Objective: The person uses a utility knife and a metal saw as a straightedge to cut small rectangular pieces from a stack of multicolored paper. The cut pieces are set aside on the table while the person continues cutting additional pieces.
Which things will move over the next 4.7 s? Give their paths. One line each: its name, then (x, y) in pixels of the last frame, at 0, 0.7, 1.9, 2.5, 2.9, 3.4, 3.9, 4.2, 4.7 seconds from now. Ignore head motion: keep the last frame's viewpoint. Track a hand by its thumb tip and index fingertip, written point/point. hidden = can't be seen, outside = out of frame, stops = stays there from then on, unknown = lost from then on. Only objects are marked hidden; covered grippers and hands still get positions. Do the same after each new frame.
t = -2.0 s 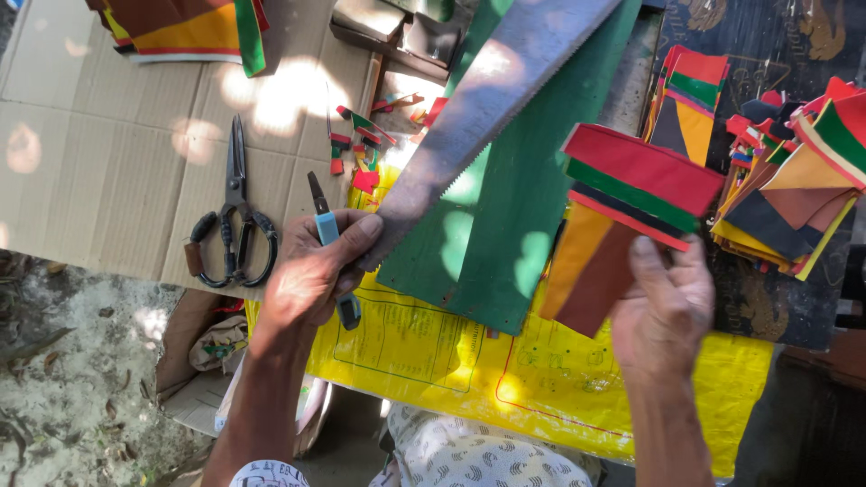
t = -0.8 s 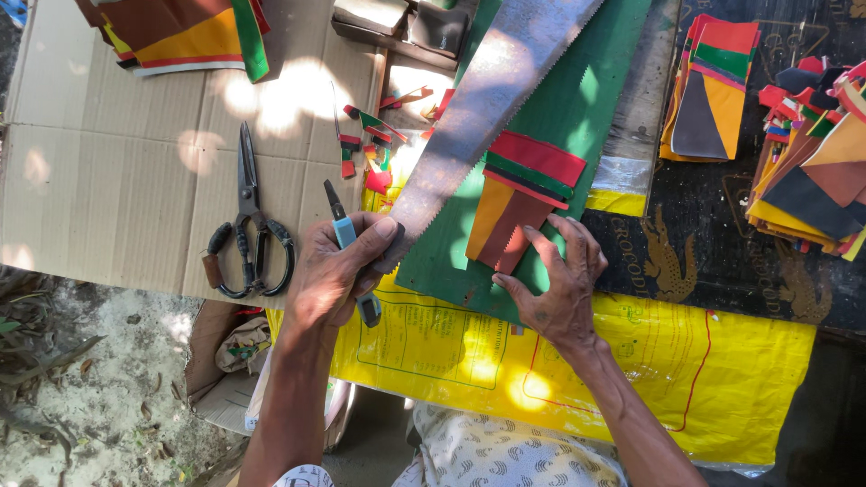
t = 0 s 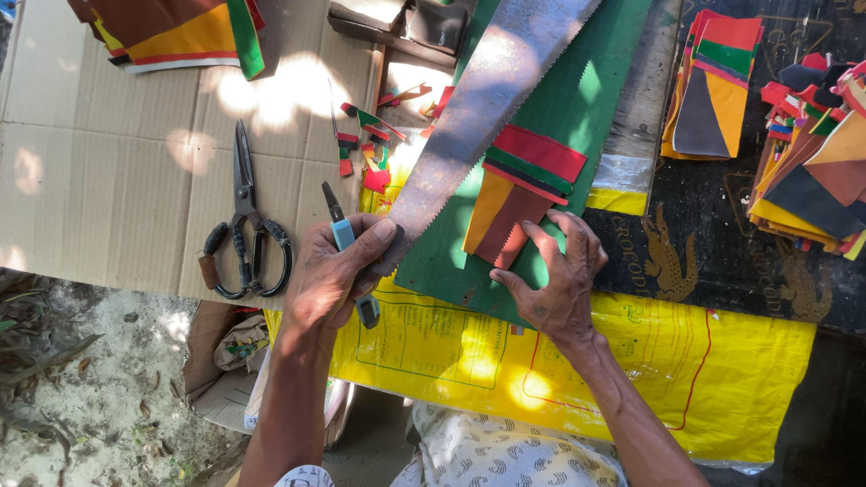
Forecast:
metal hand saw blade: (487, 92) (554, 123) (540, 129) stops
light blue utility knife: (346, 248) (443, 334) (427, 335) stops
left hand: (386, 225)/(394, 240) (479, 325)/(485, 337) (457, 323)/(460, 329) (455, 326)/(456, 333) (456, 325)/(458, 331) (458, 325)/(460, 332) (453, 327)/(456, 335) stops
right hand: (490, 279)/(526, 227) (549, 208)/(568, 177) (508, 179)/(517, 151) (506, 179)/(518, 150) (505, 182)/(516, 151) (506, 183)/(516, 151) (506, 182)/(517, 151) (506, 184)/(516, 152) (500, 191)/(515, 145)

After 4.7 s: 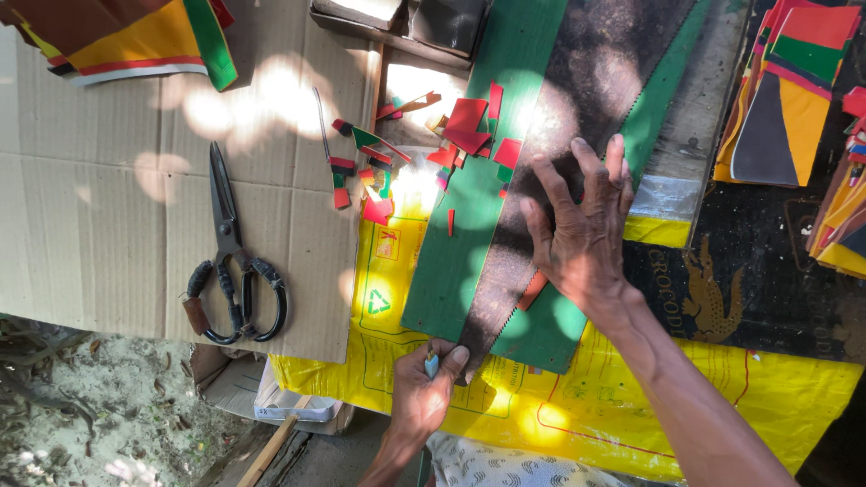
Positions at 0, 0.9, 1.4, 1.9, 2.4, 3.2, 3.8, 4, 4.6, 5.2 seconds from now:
metal hand saw blade: (567, 133) (574, 124) stops
light blue utility knife: (432, 364) (503, 175) (510, 165) (509, 171) (502, 213) (509, 162) (509, 172) (507, 175) (488, 230) (509, 169)
left hand: (463, 353)/(465, 363) (507, 188)/(510, 176) (511, 171)/(512, 170) (509, 177)/(507, 179) (501, 222)/(502, 225) (510, 168)/(510, 169) (504, 190)/(509, 188) (500, 195)/(505, 195) (486, 245)/(492, 226) (508, 178)/(509, 173)
right hand: (516, 215)/(535, 160) (526, 243)/(536, 148) (517, 238)/(537, 141) (517, 240)/(536, 146) (517, 241)/(541, 145) (517, 240)/(532, 146) (523, 238)/(534, 144) (532, 240)/(535, 145) (517, 237)/(533, 151) (516, 241)/(532, 150)

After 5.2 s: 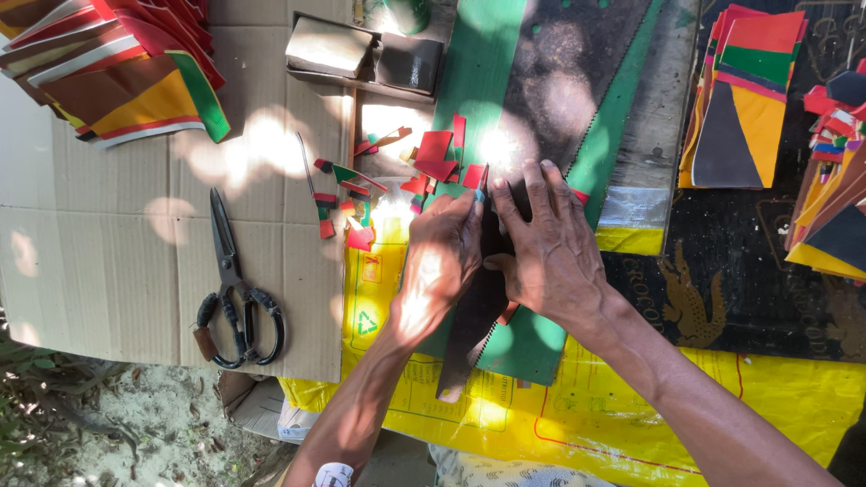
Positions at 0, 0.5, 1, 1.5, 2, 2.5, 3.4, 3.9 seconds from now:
metal hand saw blade: (539, 154) (540, 157) (541, 165) (537, 162) (519, 141) (526, 162) (436, 157) (498, 163)
light blue utility knife: (479, 199) (481, 204) (466, 282) (405, 255) (407, 368) (430, 383) (230, 357) (363, 384)
multicolored piece with red, green, yellow and brown panels: (514, 248) (515, 250) (517, 259) (520, 260) (515, 247) (508, 257) (612, 241) (523, 222)
small red and green offcut: hidden hidden (446, 241) (446, 241) (446, 241) (418, 256) stops
left hand: (478, 208)/(480, 203) (477, 217)/(479, 217) (466, 294)/(474, 278) (411, 269)/(411, 259) (439, 371)/(431, 369) (456, 376)/(455, 386) (262, 328)/(259, 318) (390, 371)/(399, 365)
right hand: (493, 267)/(498, 181) (496, 266)/(497, 181) (498, 265)/(502, 185) (490, 274)/(479, 183) (534, 256)/(528, 229) (492, 231)/(454, 225) (637, 277)/(675, 226) (546, 254)/(562, 208)

